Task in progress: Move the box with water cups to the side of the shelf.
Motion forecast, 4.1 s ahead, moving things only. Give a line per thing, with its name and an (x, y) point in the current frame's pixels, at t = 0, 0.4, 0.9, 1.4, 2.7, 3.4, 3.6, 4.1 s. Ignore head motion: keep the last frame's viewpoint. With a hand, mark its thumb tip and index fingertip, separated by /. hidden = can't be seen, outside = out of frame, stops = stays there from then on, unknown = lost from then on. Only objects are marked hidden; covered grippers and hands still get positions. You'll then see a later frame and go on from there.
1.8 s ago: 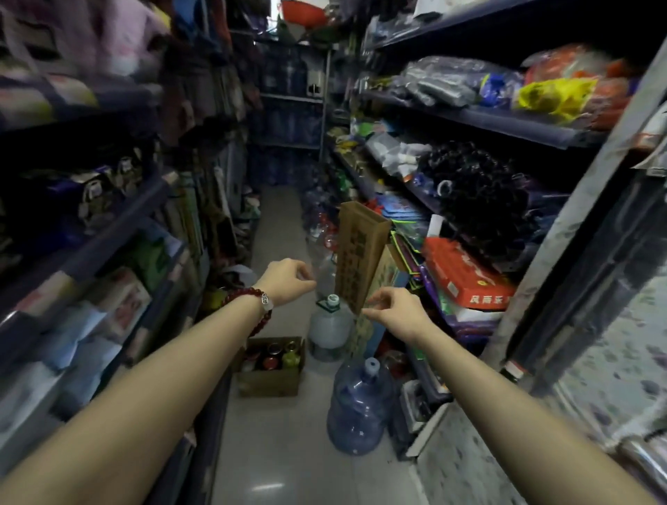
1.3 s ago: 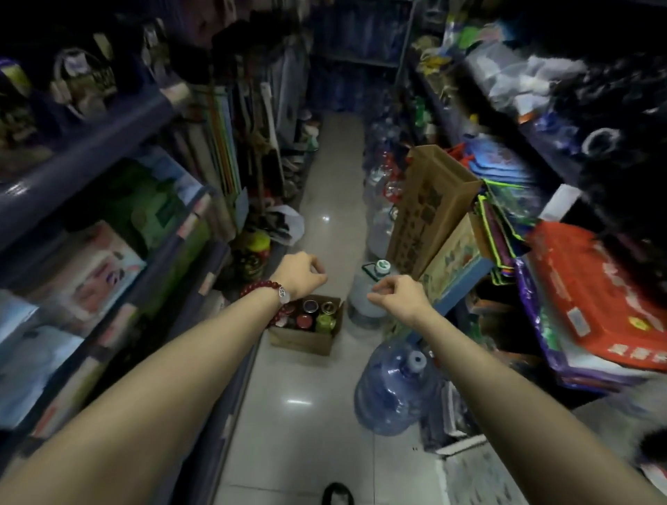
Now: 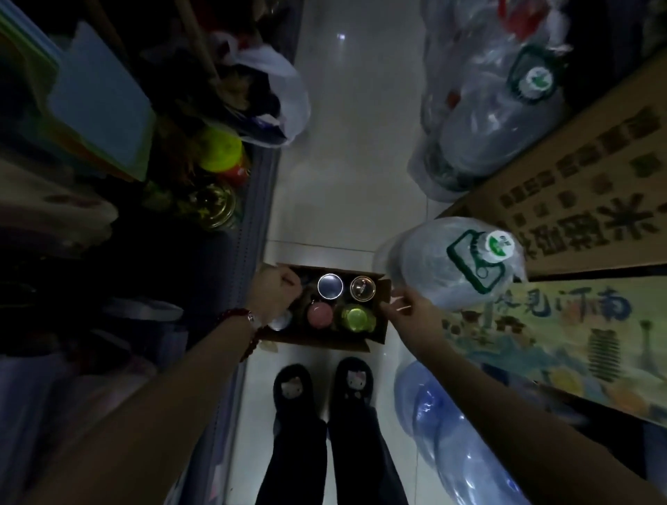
open cardboard box: (323, 307) (323, 307) (322, 309) (322, 311) outside outside outside outside
clear leaf-print bottle with orange and black lid: (289, 290) (289, 290) (291, 289) (294, 290) outside outside outside hidden
dark navy thermos: (330, 287) (330, 287) (330, 287) (337, 289) outside outside outside hidden
clear glass bottle with silver lid: (279, 321) (279, 321) (279, 317) (279, 318) outside outside outside hidden
red thermos with black label: (320, 315) (320, 315) (320, 315) (318, 312) outside outside outside outside
green plastic bottle: (356, 319) (356, 319) (357, 318) (352, 318) outside outside outside outside
bronze thermos with copper-rimmed lid: (363, 288) (363, 288) (363, 289) (364, 290) outside outside outside hidden
left hand: (298, 285)/(299, 287) (276, 284)/(260, 270) (269, 288)/(268, 281) (261, 290)/(266, 291) (531, 417)/(497, 380) outside outside unknown
right hand: (381, 307)/(388, 301) (375, 308)/(400, 294) (373, 301)/(383, 293) (383, 307)/(386, 296) outside outside unknown

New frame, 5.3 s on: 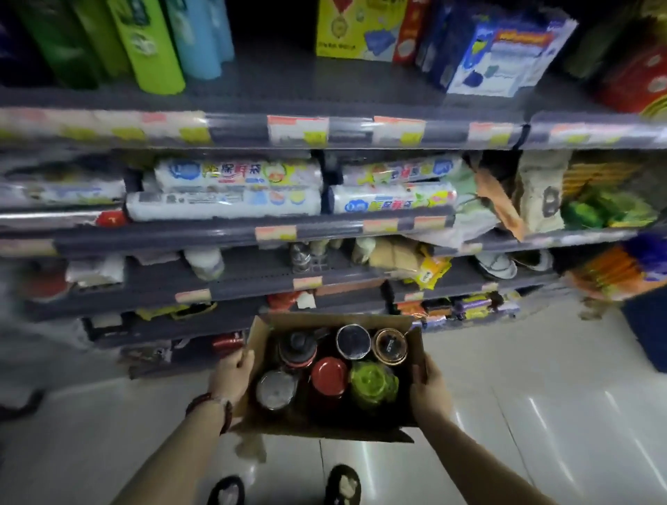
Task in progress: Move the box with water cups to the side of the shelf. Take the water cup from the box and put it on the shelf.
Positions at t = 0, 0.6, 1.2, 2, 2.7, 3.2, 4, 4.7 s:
open cardboard box: (329, 376) (182, 419) outside outside outside stops
clear leaf-print bottle with orange and black lid: (298, 351) (102, 438) outside outside outside outside outside outside
dark navy thermos: (353, 343) (173, 381) outside outside outside outside outside outside
clear glass bottle with silver lid: (276, 390) (109, 491) outside outside outside stops
red thermos with black label: (328, 379) (178, 426) outside outside outside stops
green plastic bottle: (372, 383) (213, 399) outside outside outside stops
bronze thermos with copper-rimmed lid: (390, 347) (214, 356) (81, 481) outside outside stops
left hand: (249, 350)/(250, 355) (65, 474)/(75, 465) outside outside outside outside outside outside
right hand: (414, 368)/(407, 355) (245, 351)/(246, 340) (114, 448)/(105, 445) (137, 486)/(128, 486) (144, 490)/(135, 471) outside outside outside

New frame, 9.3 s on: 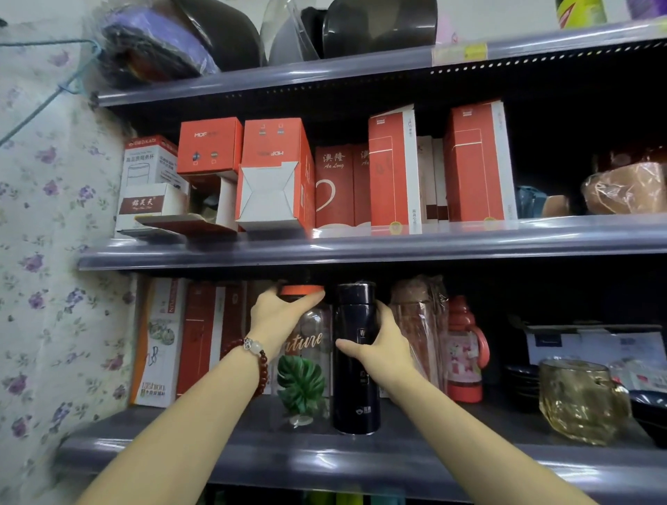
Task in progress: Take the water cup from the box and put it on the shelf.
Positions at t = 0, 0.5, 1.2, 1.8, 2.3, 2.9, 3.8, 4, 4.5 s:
dark navy thermos: (356, 359) (341, 354) (347, 354) stops
left hand: (324, 292)/(296, 288) (320, 285)/(268, 289) (311, 368)/(268, 321) (172, 477)/(179, 447) unknown
right hand: (337, 343)/(367, 302) (322, 335)/(368, 299) (333, 386)/(372, 339) (206, 503)/(219, 467) unknown

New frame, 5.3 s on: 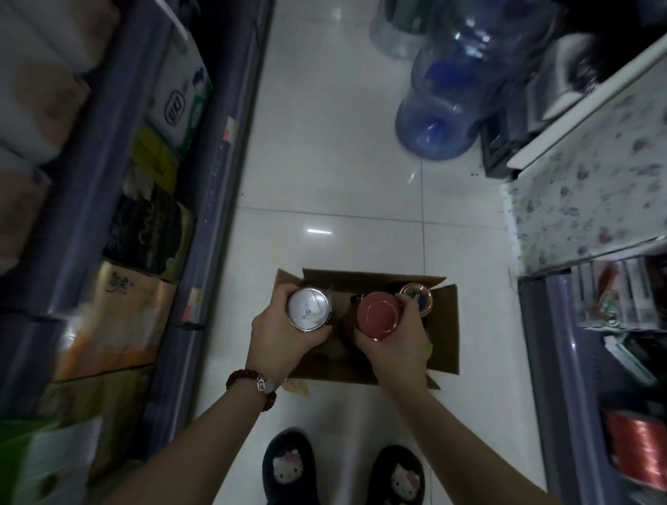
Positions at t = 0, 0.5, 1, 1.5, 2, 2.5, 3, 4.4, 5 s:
clear glass bottle with silver lid: (310, 311) (503, 119) hidden hidden hidden hidden hidden hidden hidden
red thermos with black label: (375, 317) (634, 223) hidden hidden hidden hidden hidden hidden hidden
left hand: (333, 329)/(305, 293) (583, 117)/(482, 14) unknown
right hand: (354, 332)/(390, 292) (610, 115)/outside unknown

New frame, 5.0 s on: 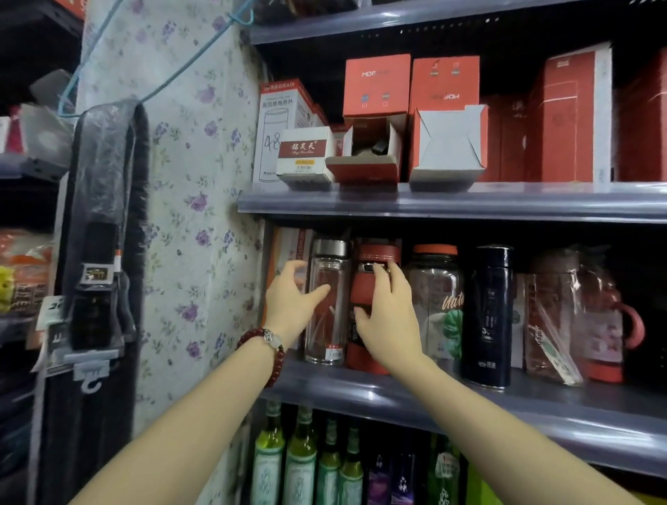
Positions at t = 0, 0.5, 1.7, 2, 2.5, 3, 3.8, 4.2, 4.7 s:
red thermos with black label: (373, 307) (389, 311) hidden hidden hidden hidden hidden hidden hidden
left hand: (329, 283)/(309, 262) (230, 403)/(231, 382) unknown
right hand: (357, 305)/(378, 262) (293, 420)/(290, 409) unknown

